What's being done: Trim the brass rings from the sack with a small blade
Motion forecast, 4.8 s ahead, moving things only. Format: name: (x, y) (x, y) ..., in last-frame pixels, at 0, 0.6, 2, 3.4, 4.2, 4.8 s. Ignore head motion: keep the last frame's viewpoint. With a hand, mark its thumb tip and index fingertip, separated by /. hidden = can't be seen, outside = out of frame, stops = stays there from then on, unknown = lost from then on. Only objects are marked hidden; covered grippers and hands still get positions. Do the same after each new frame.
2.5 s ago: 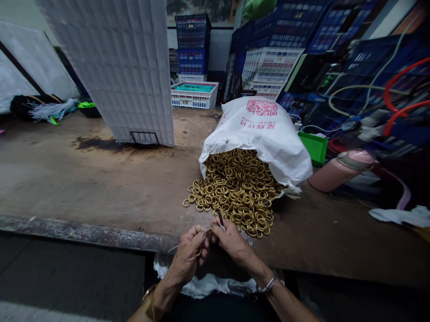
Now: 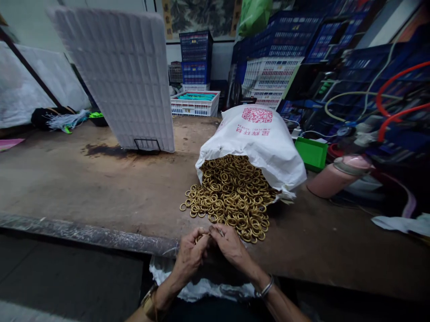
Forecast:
small blade with pale handle: (218, 231) (218, 235) (211, 205) (226, 225) (229, 242) (229, 239)
brass ring: hidden hidden hidden (214, 237) (219, 241) (214, 258)
left hand: (210, 234)/(210, 236) (209, 234)/(207, 240) (194, 262)/(193, 269) (212, 238)/(217, 238) (217, 241)/(215, 246) (211, 257)/(210, 264)
right hand: (211, 227)/(213, 240) (218, 237)/(212, 237) (219, 208)/(215, 207) (218, 230)/(222, 239) (225, 242)/(222, 246) (239, 251)/(229, 240)

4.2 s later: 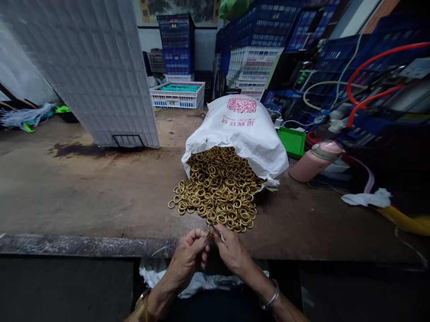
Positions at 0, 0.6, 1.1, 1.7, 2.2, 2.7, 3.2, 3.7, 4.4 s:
small blade with pale handle: (219, 234) (219, 231) (209, 234) (228, 231) (227, 235) (220, 233) (220, 237) (222, 234) (211, 233)
brass ring: (208, 235) (203, 254) (191, 246) hidden hidden hidden hidden hidden hidden
brass ring: hidden hidden hidden (212, 230) (212, 234) (208, 234) (209, 236) (209, 237) (206, 249)
left hand: (206, 236)/(204, 241) (201, 252)/(200, 259) (192, 238)/(194, 241) (205, 231)/(206, 229) (205, 241)/(214, 237) (209, 234)/(207, 241) (211, 236)/(209, 244) (207, 237)/(207, 250) (205, 247)/(204, 257)
right hand: (215, 235)/(212, 239) (229, 241)/(219, 232) (223, 240)/(212, 232) (214, 225)/(220, 230) (214, 230)/(217, 236) (210, 231)/(212, 242) (209, 232)/(210, 241) (214, 230)/(210, 238) (221, 243)/(213, 235)

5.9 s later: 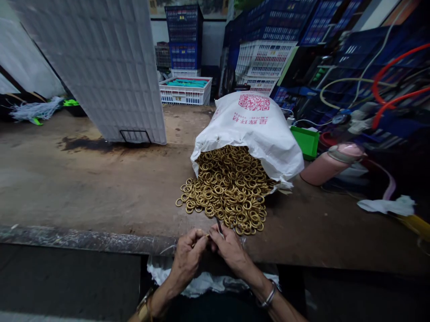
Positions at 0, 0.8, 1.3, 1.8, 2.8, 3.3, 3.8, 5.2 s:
small blade with pale handle: (220, 227) (210, 239) (208, 225) (208, 216) (223, 221) (224, 227) (236, 223) (222, 236)
brass ring: (208, 235) (202, 238) (199, 242) (181, 238) hidden hidden hidden hidden
brass ring: hidden hidden hidden hidden (208, 226) (212, 230) (222, 234) (214, 247)
left hand: (210, 235)/(210, 246) (203, 232)/(201, 240) (195, 241)/(200, 251) (185, 225)/(188, 231) (204, 230)/(209, 231) (213, 233)/(211, 240) (224, 235)/(220, 243) (215, 247)/(213, 256)
right hand: (211, 230)/(211, 239) (219, 249)/(210, 242) (219, 232)/(211, 224) (217, 222)/(210, 215) (210, 218)/(215, 225) (212, 224)/(217, 231) (224, 224)/(220, 232) (236, 248)/(226, 237)

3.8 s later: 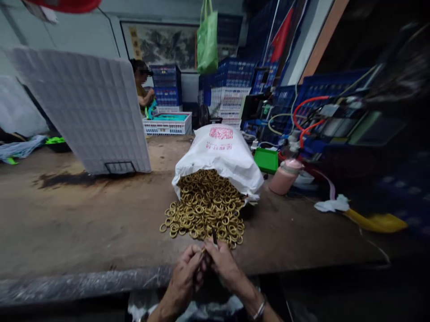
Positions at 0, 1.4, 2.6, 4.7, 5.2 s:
small blade with pale handle: (215, 240) (206, 257) (207, 234) hidden (205, 233)
brass ring: (203, 252) (195, 267) hidden hidden hidden
brass ring: hidden hidden (199, 241) hidden (192, 235)
left hand: (203, 252)/(201, 262) (196, 266)/(195, 277) (187, 248)/(187, 253) (201, 186)/(201, 184) (187, 236)/(190, 249)
right hand: (204, 242)/(202, 252) (220, 268)/(210, 258) (202, 235)/(202, 240) unknown

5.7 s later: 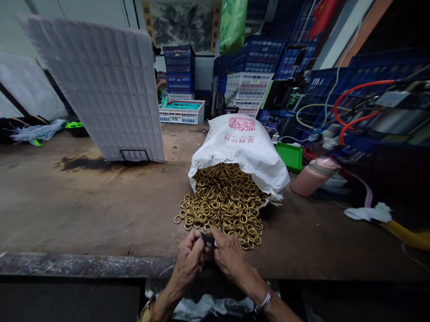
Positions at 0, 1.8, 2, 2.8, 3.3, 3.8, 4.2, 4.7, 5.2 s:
small blade with pale handle: (209, 240) (224, 228) (224, 232) (218, 241) (208, 248) (212, 238) (206, 229) (210, 230) (212, 238)
brass ring: hidden (212, 237) (211, 239) (206, 247) (201, 248) (201, 249) (186, 255) (185, 255) hidden
left hand: (207, 234)/(202, 243) (212, 238)/(211, 247) (209, 240)/(208, 244) (205, 244)/(204, 254) (199, 242)/(199, 250) (197, 245)/(196, 255) (189, 243)/(191, 247) (190, 242)/(188, 246) (202, 241)/(202, 248)
right hand: (220, 247)/(210, 240) (215, 230)/(213, 240) (213, 233)/(214, 240) (210, 239)/(211, 247) (217, 258)/(206, 252) (220, 246)/(212, 240) (212, 233)/(211, 228) (215, 235)/(210, 231) (206, 240)/(204, 240)

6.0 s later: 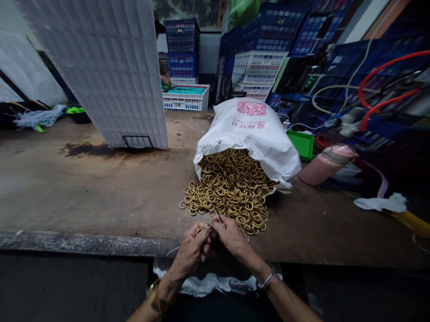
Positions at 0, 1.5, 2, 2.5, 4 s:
small blade with pale handle: (221, 221) (216, 210) (228, 221) (227, 224) (223, 235)
brass ring: hidden hidden (216, 224) (215, 241) (218, 252)
left hand: (208, 227)/(208, 234) (203, 262)/(197, 262) (214, 265)/(214, 269) (216, 244)/(220, 248) (215, 251)/(217, 262)
right hand: (213, 221)/(213, 229) (228, 213)/(223, 209) (220, 222)/(220, 225) (217, 233)/(218, 240) (232, 244)/(224, 236)

